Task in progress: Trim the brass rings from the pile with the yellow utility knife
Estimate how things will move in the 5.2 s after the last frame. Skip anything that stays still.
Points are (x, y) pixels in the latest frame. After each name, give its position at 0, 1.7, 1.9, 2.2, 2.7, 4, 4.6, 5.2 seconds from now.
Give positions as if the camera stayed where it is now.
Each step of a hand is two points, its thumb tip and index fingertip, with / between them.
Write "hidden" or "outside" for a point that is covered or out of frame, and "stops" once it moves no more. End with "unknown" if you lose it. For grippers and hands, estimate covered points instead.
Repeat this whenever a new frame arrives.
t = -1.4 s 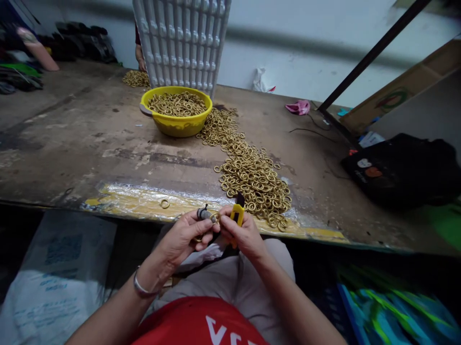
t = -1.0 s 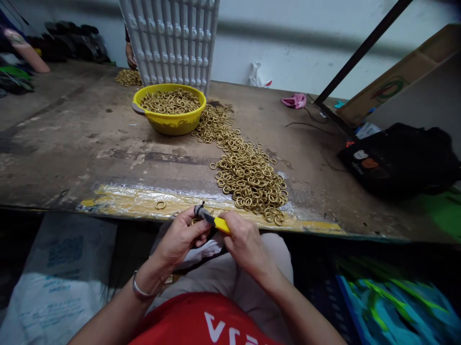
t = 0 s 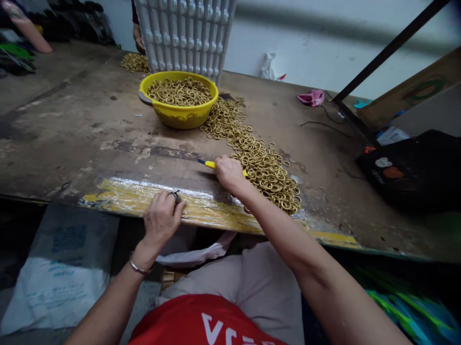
yellow utility knife: (212, 165) hidden hidden hidden (256, 259) (277, 254) (275, 251) (256, 246)
brass ring: hidden hidden hidden hidden (239, 267) (251, 247) (254, 250) (259, 256)
white sack: (194, 255) hidden hidden hidden (190, 265) (169, 255) stops

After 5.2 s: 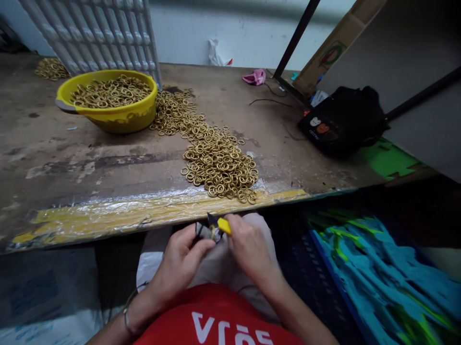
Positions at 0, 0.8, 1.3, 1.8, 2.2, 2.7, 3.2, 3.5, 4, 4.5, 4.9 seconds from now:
yellow utility knife: (223, 225) (202, 173) (221, 187) (221, 220) (219, 228) (211, 182) (213, 187) (211, 204) (214, 231) (218, 210) (207, 195)
brass ring: hidden hidden (199, 193) (199, 218) (206, 230) hidden hidden hidden hidden hidden hidden
brass ring: hidden hidden hidden hidden hidden hidden (198, 201) (195, 218) (197, 227) (213, 259) hidden
left hand: (216, 243)/(212, 254) (196, 211)/(200, 220) (193, 202)/(200, 203) (196, 222)/(200, 229) (206, 242)/(200, 252) (198, 226)/(195, 236) (191, 217)/(197, 222) (195, 228)/(193, 220) (198, 234)/(197, 238) (209, 255)/(200, 267) (191, 228)/(192, 231)
right hand: (238, 226)/(229, 226) (212, 173)/(209, 176) (204, 186)/(206, 192) (210, 222)/(207, 225) (232, 225)/(222, 223) (219, 184)/(216, 184) (200, 190)/(210, 199) (195, 209)/(207, 217) (209, 233)/(213, 241) (224, 217)/(220, 218) (217, 196)/(214, 196)

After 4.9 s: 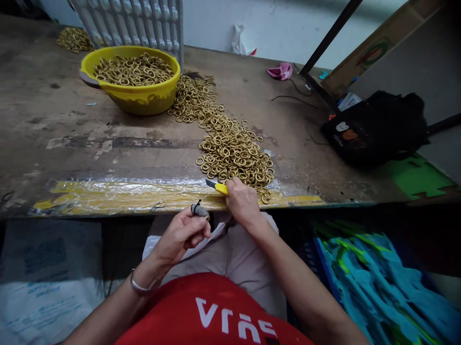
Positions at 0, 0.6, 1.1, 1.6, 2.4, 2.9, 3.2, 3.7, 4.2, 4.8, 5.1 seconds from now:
yellow utility knife: (220, 188) (235, 210) (229, 233) (231, 196) (233, 206) (241, 228) (225, 235) (245, 212) (259, 201) (242, 224) (234, 237)
brass ring: hidden (212, 219) (221, 227) (213, 221) hidden hidden hidden hidden hidden hidden hidden
brass ring: hidden hidden hidden hidden (217, 213) (214, 221) (213, 224) (217, 243) hidden hidden hidden
left hand: (207, 218)/(206, 222) (211, 222)/(215, 224) (221, 232)/(217, 235) (217, 224)/(209, 232) (218, 221)/(217, 216) (216, 228)/(216, 229) (215, 230)/(210, 234) (214, 250)/(205, 256) (197, 233)/(192, 237) (220, 233)/(220, 231) (219, 231)/(218, 234)
right hand: (230, 191)/(227, 190) (217, 214)/(217, 220) (236, 235)/(225, 230) (241, 200)/(235, 196) (217, 204)/(225, 215) (229, 226)/(229, 235) (231, 240)/(224, 238) (248, 214)/(244, 216) (257, 201)/(257, 201) (226, 223)/(229, 229) (230, 236)/(229, 243)

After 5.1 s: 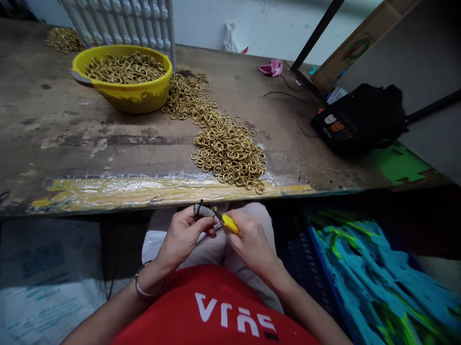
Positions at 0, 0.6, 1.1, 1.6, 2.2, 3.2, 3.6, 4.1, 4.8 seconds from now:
yellow utility knife: (229, 223) (251, 197) (255, 190) (243, 213) (233, 226) (254, 179) (276, 180) (245, 205) (230, 216)
brass ring: (215, 212) (225, 225) (214, 208) hidden hidden hidden hidden hidden hidden
left hand: (214, 218)/(214, 221) (220, 229)/(217, 237) (216, 206)/(219, 207) (227, 217)/(225, 222) (226, 223)/(221, 227) (215, 204)/(214, 214) (224, 204)/(221, 209) (223, 209)/(224, 213) (223, 218)/(218, 223)
right hand: (225, 223)/(224, 229) (257, 203)/(254, 204) (248, 190)/(248, 195) (229, 214)/(226, 219) (242, 228)/(232, 226) (263, 184)/(259, 182) (264, 170)/(263, 178) (229, 201)/(227, 208) (242, 212)/(233, 210)

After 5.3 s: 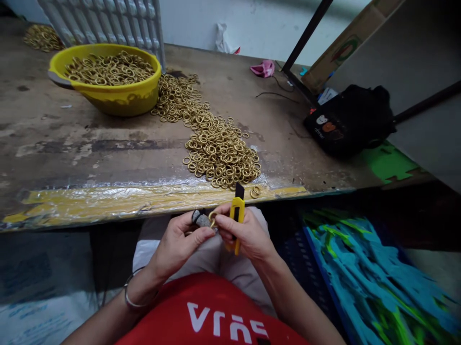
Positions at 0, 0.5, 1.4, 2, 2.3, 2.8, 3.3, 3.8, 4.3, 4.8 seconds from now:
yellow utility knife: (237, 213) (238, 221) (227, 238) (266, 199) (261, 191) (248, 210) (238, 234) (244, 211) (255, 194) (242, 215)
brass ring: (212, 219) (212, 228) (216, 225) (222, 236) (213, 221) hidden hidden hidden hidden hidden
brass ring: hidden hidden hidden hidden hidden (223, 216) (221, 227) (236, 259) hidden hidden
brass ring: (255, 192) (255, 192) (255, 192) (255, 192) (255, 192) (255, 192) (255, 192) (255, 192) (240, 208) (218, 229)
left hand: (214, 229)/(210, 232) (210, 224)/(211, 228) (217, 235)/(213, 239) (221, 245)/(213, 253) (206, 220)/(208, 219) (214, 217)/(219, 222) (221, 231)/(223, 238) (236, 259)/(225, 267) (213, 220)/(214, 221) (215, 232)/(218, 237)
right hand: (216, 216)/(214, 218) (215, 229)/(220, 231) (237, 246)/(221, 236) (262, 201)/(259, 204) (258, 193)/(258, 196) (229, 213)/(226, 217) (235, 232)/(224, 231) (256, 218)/(248, 218) (252, 196)/(252, 202) (222, 222)/(225, 229)

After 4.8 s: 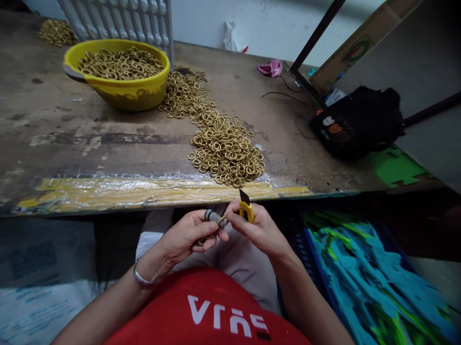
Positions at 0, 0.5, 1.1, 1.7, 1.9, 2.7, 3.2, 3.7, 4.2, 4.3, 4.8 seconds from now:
yellow utility knife: (246, 209) (234, 231) (246, 187) (247, 179) (237, 187) (228, 219) (241, 195) (240, 202) (227, 217) (227, 219) (226, 227)
brass ring: (223, 221) (221, 217) (187, 217) hidden hidden hidden hidden hidden hidden hidden hidden
brass ring: hidden hidden hidden (226, 184) (216, 193) (212, 209) (213, 222) (213, 210) (211, 217) (211, 218) (216, 214)
left hand: (220, 223)/(221, 229) (222, 225)/(216, 234) (190, 223)/(183, 225) (214, 207)/(212, 202) (219, 203)/(214, 199) (212, 211)/(210, 219) (210, 227)/(205, 229) (210, 224)/(208, 217) (212, 216)/(206, 224) (211, 216)/(206, 225) (216, 222)/(215, 225)
right hand: (226, 215)/(229, 222) (243, 236)/(229, 232) (242, 187)/(246, 189) (229, 180)/(234, 189) (217, 190)/(223, 201) (233, 223)/(224, 221) (239, 200)/(238, 207) (218, 208)/(219, 210) (216, 219)/(213, 219) (218, 219)/(214, 220) (234, 229)/(222, 225)

